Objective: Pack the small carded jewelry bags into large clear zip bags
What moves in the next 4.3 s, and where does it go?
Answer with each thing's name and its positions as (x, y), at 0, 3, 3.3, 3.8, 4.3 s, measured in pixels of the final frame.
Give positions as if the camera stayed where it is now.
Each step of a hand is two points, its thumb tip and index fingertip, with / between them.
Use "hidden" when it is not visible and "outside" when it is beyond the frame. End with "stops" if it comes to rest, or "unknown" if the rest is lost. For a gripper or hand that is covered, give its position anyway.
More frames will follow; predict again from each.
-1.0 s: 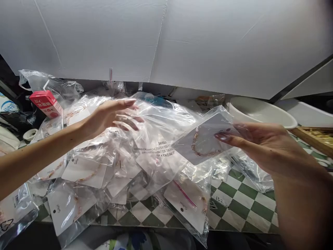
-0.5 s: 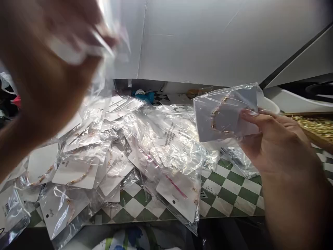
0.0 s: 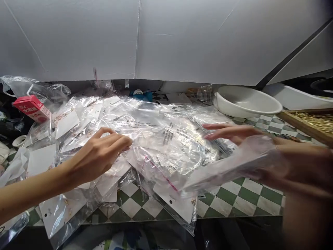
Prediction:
large clear zip bag: (156, 142) hidden (169, 146) (166, 151) (174, 153)
small bag with carded gold bracelet: hidden hidden (133, 129) (132, 132) (135, 138)
left hand: (120, 145)/(131, 152) (187, 187)/(181, 168) (130, 146)/(115, 138) (152, 166)/(150, 163) (152, 174)/(143, 149)

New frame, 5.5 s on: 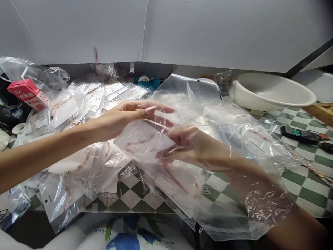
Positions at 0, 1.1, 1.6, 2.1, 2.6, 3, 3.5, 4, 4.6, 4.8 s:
large clear zip bag: (200, 153) (187, 160) (185, 155) (182, 146) (183, 149) (185, 152) (191, 152) (181, 160) (169, 123) (148, 94)
small bag with carded gold bracelet: (143, 141) (135, 143) (131, 136) (134, 143) (134, 141) (134, 138) (134, 137) (125, 137) (118, 130) (112, 112)
left hand: (162, 109)/(178, 112) (157, 113)/(151, 119) (172, 172)/(138, 168) (172, 157)/(171, 161) (194, 98)/(148, 82) (154, 107)/(142, 123) (167, 108)/(165, 109) (157, 106)/(157, 119) (124, 106)/(129, 108) (97, 92)/(100, 89)
right hand: (160, 160)/(160, 155) (144, 150)/(146, 143) (145, 143)/(159, 155) (150, 143)/(159, 152) unknown

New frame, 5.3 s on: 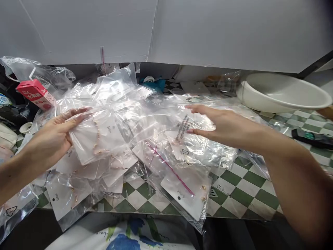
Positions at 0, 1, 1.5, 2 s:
large clear zip bag: (130, 118) hidden hidden (85, 96)
small bag with carded gold bracelet: (98, 135) hidden hidden (59, 124)
small bag with carded jewelry: hidden hidden (146, 76) (144, 127)
right hand: (185, 132)/(183, 107) (128, 123)/(117, 108) (152, 70)/(158, 76) (161, 154)/(155, 144)

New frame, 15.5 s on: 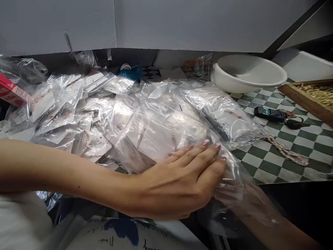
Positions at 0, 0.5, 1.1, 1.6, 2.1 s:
large clear zip bag: (190, 153) (181, 152) (174, 150) (176, 148) (167, 144)
small bag with carded gold bracelet: (161, 142) (157, 148) (142, 122) (139, 123) (131, 120)
left hand: (216, 187)/(221, 158) (128, 159)/(132, 137) (125, 138)/(117, 126) (131, 127)/(124, 137) (120, 115)/(122, 116)
right hand: (208, 174)/(244, 160) (169, 150)/(176, 164) (148, 130)/(162, 138) (148, 138)/(153, 141) (138, 142)/(145, 131)

